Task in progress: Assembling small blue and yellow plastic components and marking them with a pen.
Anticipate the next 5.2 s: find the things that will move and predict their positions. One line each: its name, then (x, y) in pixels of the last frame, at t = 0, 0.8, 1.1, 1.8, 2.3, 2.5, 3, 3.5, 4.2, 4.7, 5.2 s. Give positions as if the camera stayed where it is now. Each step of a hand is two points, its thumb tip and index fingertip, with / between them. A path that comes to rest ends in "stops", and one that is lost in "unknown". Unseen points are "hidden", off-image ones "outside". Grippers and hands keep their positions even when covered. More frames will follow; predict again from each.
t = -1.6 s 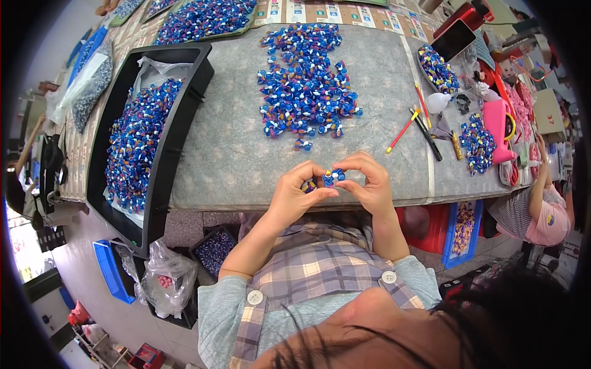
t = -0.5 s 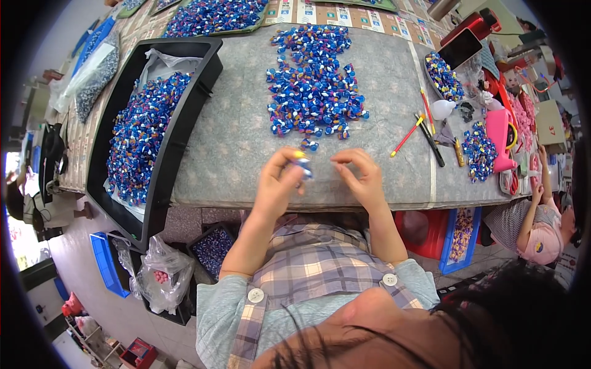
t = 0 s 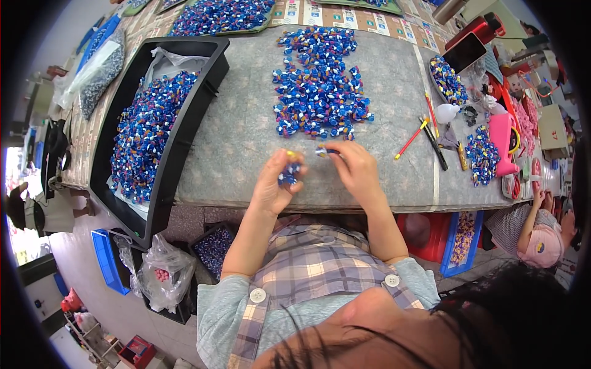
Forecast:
handful of small blue plastic pieces: (289, 174) (316, 183) (314, 188) (312, 191) hidden hidden hidden hidden hidden hidden hidden
small blue plastic piece: (325, 151) (338, 178) (337, 179) (333, 184) hidden hidden hidden hidden hidden hidden hidden
small blue plastic piece: (348, 135) (348, 135) (348, 135) (348, 135) (350, 137) (348, 153) (345, 179) (340, 181) (327, 173) (329, 175) hidden
small blue plastic piece: hidden hidden hidden hidden hidden (335, 132) (335, 132) (335, 132) (335, 132) (336, 131) (340, 158)
left hand: (279, 152)/(288, 158) (332, 187)/(331, 178) (335, 192)/(327, 178) (336, 192)/(326, 176) (158, 113)/(135, 108) (274, 149)/(275, 141) (342, 196)/(336, 182) (338, 193)/(330, 176) (329, 185)/(319, 170) (327, 185)/(319, 173) (322, 174)/(320, 157)
right hand: (333, 157)/(330, 147) (340, 190)/(343, 166) (341, 184)/(341, 169) (338, 183)/(336, 175) (352, 143)/(355, 135) (349, 164)/(354, 154) (344, 189)/(347, 164) (343, 185)/(342, 171) (349, 156)/(348, 145) (345, 133)/(347, 126) (346, 164)/(351, 159)

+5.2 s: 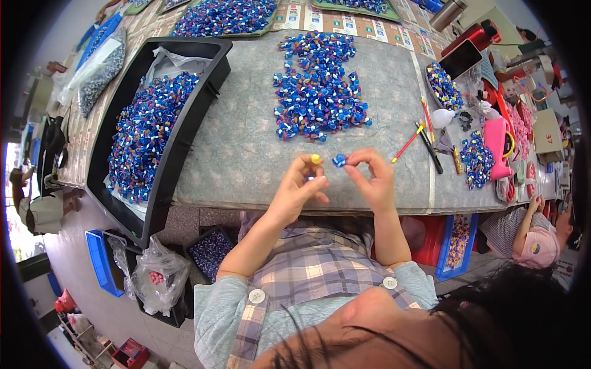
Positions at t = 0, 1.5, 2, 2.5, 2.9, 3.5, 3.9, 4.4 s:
small blue plastic piece: (340, 161) (334, 184) (297, 168) hidden hidden hidden hidden hidden
small blue plastic piece: (320, 137) (320, 137) (320, 137) (330, 177) (336, 180) (337, 184) (333, 184) (283, 169)
left hand: (322, 177)/(320, 160) (334, 196)/(324, 179) (297, 165)/(295, 154) (319, 172)/(325, 174) (328, 182)/(335, 186) (337, 198)/(328, 186) (333, 195)/(325, 177) (264, 153)/(279, 156)
right hand: (346, 167)/(351, 162) (341, 188)/(340, 177) (336, 142)/(337, 134) (341, 173)/(334, 161) (337, 193)/(341, 161) (341, 189)/(340, 173) (341, 183)/(335, 176) (317, 134)/(314, 126)

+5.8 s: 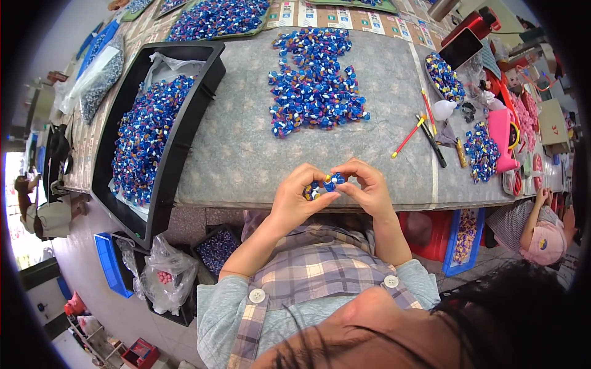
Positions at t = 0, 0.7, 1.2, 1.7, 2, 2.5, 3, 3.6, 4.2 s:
red pen with yellow ends: (408, 137) (408, 137) (408, 137) (408, 137) (411, 139) (488, 103) (477, 109) (369, 184) (377, 167)
small blue plastic piece: (333, 182) (332, 184) (332, 182) (316, 174) (311, 165) (309, 158) (321, 163) (320, 168) (314, 161)
left hand: (333, 195)/(326, 182) (331, 194)/(324, 175) (323, 188)/(326, 180) (319, 186)/(318, 170) (316, 177)/(315, 162) (308, 167)/(314, 158) (326, 175)/(323, 165) (323, 178)/(322, 172) (305, 167)/(319, 165)
right hand: (337, 187)/(335, 173) (344, 184)/(337, 178) (341, 186)/(334, 171) (400, 137)/(403, 126) (413, 136)/(414, 131) (483, 99)/(487, 103) (494, 110)/(477, 104) (339, 170)/(341, 171) (335, 166)/(335, 171)

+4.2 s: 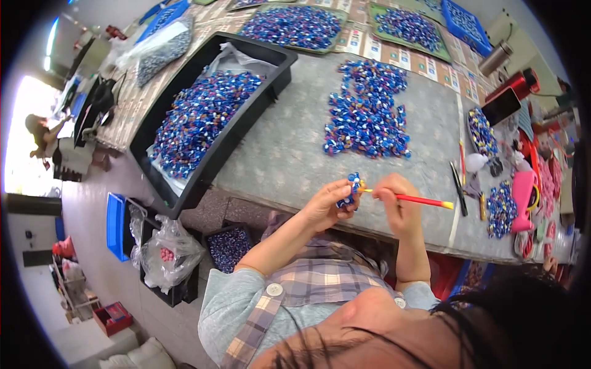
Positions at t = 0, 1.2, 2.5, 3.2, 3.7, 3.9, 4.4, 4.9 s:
small blue plastic piece: (355, 183) (243, 111) hidden hidden hidden hidden hidden hidden
left hand: (347, 185)/(358, 187) (253, 119)/(245, 113) (350, 151)/(342, 133) (347, 141)/(338, 128) (350, 140)/(343, 131) (357, 153)/(347, 140) (351, 161)/(347, 153) (354, 160)/(350, 155)
right hand: (376, 189)/(374, 195) (422, 161)/(423, 174) (390, 165)/(390, 164) (392, 158)/(392, 158) (397, 150)/(399, 149) (397, 150)/(399, 149) (390, 150)/(393, 147) (382, 143)/(385, 139)

